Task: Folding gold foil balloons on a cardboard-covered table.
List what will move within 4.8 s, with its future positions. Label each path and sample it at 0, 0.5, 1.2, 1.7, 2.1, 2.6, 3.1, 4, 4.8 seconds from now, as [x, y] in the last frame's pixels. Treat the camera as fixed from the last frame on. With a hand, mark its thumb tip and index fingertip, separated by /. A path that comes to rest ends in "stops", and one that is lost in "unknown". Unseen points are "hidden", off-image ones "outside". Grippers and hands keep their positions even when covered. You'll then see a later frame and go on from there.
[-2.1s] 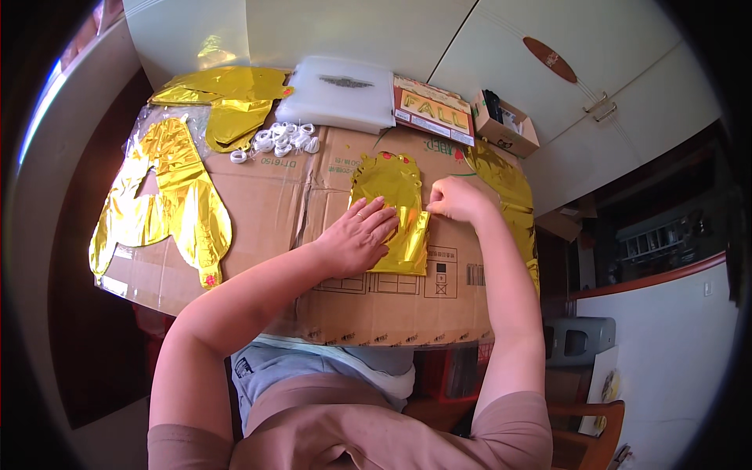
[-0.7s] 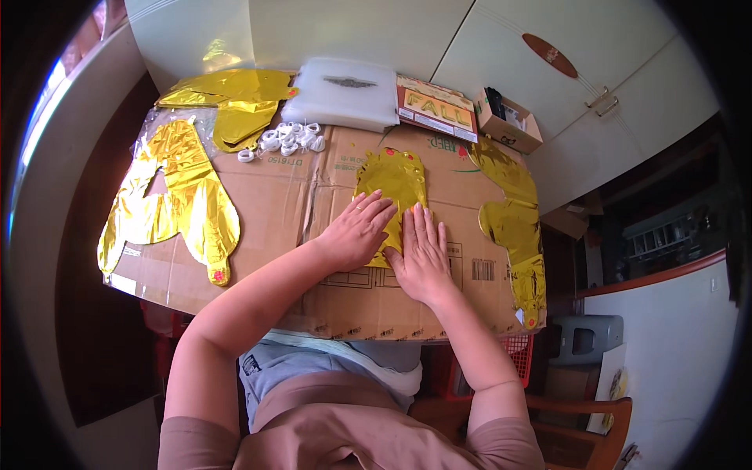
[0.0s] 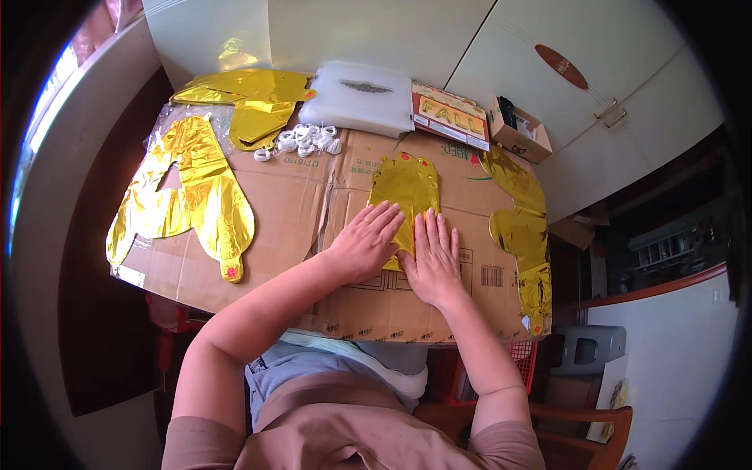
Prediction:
left hand: [392, 247]/[400, 213] [388, 249]/[397, 215] [418, 255]/[419, 209] [389, 229]/[392, 184] [390, 256]/[399, 216] [382, 246]/[390, 204] [387, 245]/[403, 218] [388, 244]/[401, 219] [390, 246]/[408, 220]

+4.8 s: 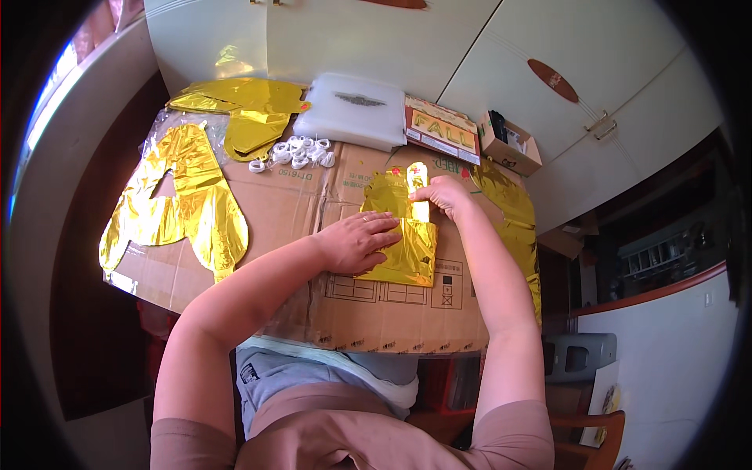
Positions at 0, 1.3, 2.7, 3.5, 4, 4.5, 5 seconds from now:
folded gold foil balloon bundle: [399, 226] [397, 225] [392, 247] stops
left hand: [381, 259]/[399, 233] [380, 260]/[397, 233] [381, 260]/[385, 243] [359, 235]/[361, 227] [392, 259]/[395, 217] stops
right hand: [409, 197]/[412, 194] [402, 202]/[402, 196] [422, 236]/[411, 229] [418, 240]/[410, 232] [418, 241]/[410, 232] [447, 234]/[442, 220] [400, 265]/[408, 226]

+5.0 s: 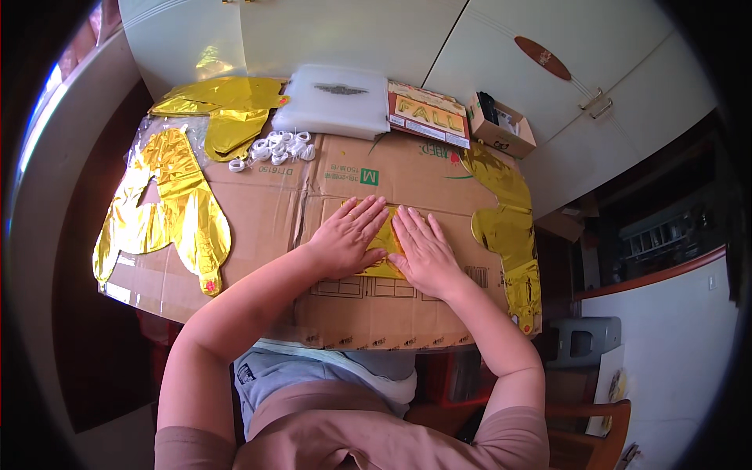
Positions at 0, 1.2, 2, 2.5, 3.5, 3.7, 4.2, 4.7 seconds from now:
folded gold foil balloon bundle: [385, 241] [385, 243] [375, 280] [371, 363] [377, 289] [377, 286] [385, 260] [386, 251]
left hand: [382, 252]/[384, 208] [381, 252]/[383, 207] [344, 315]/[359, 254] [334, 356]/[350, 338] [341, 306]/[354, 281] [338, 302]/[350, 278] [349, 288]/[357, 249] [347, 276]/[352, 231]
right hand: [391, 257]/[398, 216] [395, 257]/[402, 216] [394, 301]/[397, 249] [402, 403]/[385, 333] [401, 314]/[397, 298] [403, 310]/[397, 294] [418, 279]/[412, 263] [427, 263]/[426, 254]

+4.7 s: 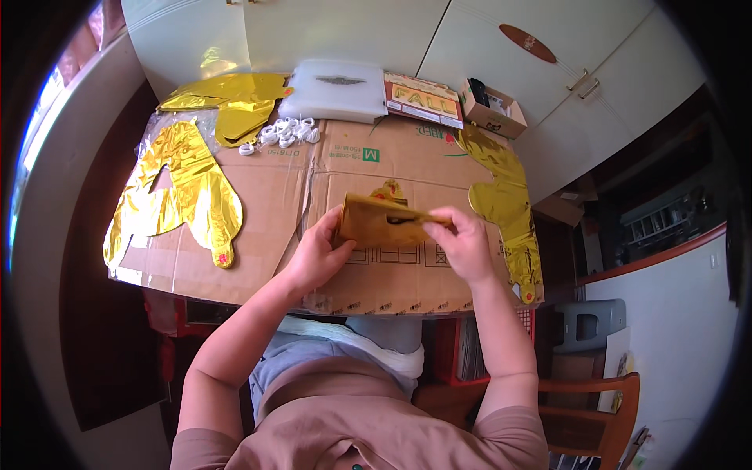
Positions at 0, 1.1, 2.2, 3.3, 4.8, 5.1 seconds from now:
folded gold foil balloon bundle: [388, 220] [373, 271] [368, 234] [369, 233] [368, 240] [369, 240]
left hand: [352, 246]/[355, 203] [335, 293]/[343, 277] [332, 256]/[322, 251] [331, 257]/[326, 222] [323, 261]/[321, 233] [323, 262]/[319, 231]
right hand: [427, 229]/[426, 221] [413, 285]/[409, 273] [405, 255]/[405, 244] [402, 260]/[411, 268] [398, 265]/[405, 274] [400, 269]/[407, 275]

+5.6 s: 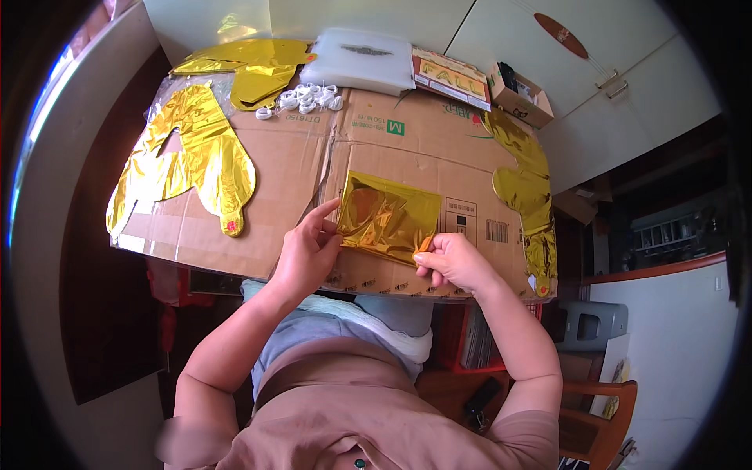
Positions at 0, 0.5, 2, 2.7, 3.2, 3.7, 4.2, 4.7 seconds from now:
folded gold foil balloon bundle: [390, 217] [387, 232] [383, 248] [381, 248] [378, 249] [380, 247] [383, 245] [385, 241]
left hand: [336, 237]/[334, 202] [339, 247]/[352, 227] [344, 264]/[353, 255] [345, 285]/[371, 265] [340, 284]/[363, 270] [342, 281]/[362, 266] [337, 285]/[357, 253] [365, 286]/[367, 257]
right hand: [415, 252]/[419, 263] [430, 256]/[426, 248] [420, 276]/[409, 256] [431, 272]/[419, 247] [417, 273]/[408, 255] [438, 288]/[433, 269] [429, 274]/[422, 257] [428, 252]/[432, 253]

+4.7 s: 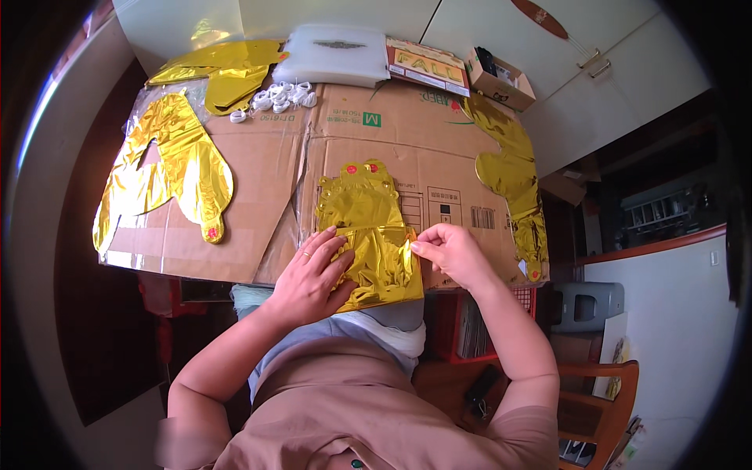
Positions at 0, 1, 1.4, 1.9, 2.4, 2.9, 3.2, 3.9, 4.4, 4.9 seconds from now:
folded gold foil balloon bundle: [368, 236] [363, 234] [364, 232] [365, 232] [363, 235] [355, 262] [354, 270] [360, 266] [365, 233] [357, 230]
left hand: [351, 284]/[350, 254] [353, 283]/[356, 257] [373, 281]/[384, 268] [375, 281]/[383, 268] [331, 300]/[351, 282] [324, 323]/[338, 310] [311, 295]/[321, 278] [321, 283]/[324, 274] [310, 254]/[309, 230] [308, 255]/[302, 212]
right hand: [413, 245]/[418, 245] [406, 234]/[410, 217] [412, 235]/[411, 225] [429, 266]/[413, 246] [433, 273]/[411, 245] [413, 288]/[402, 266] [402, 284]/[394, 269] [404, 278]/[398, 268] [400, 261]/[405, 262] [404, 249]/[404, 247]

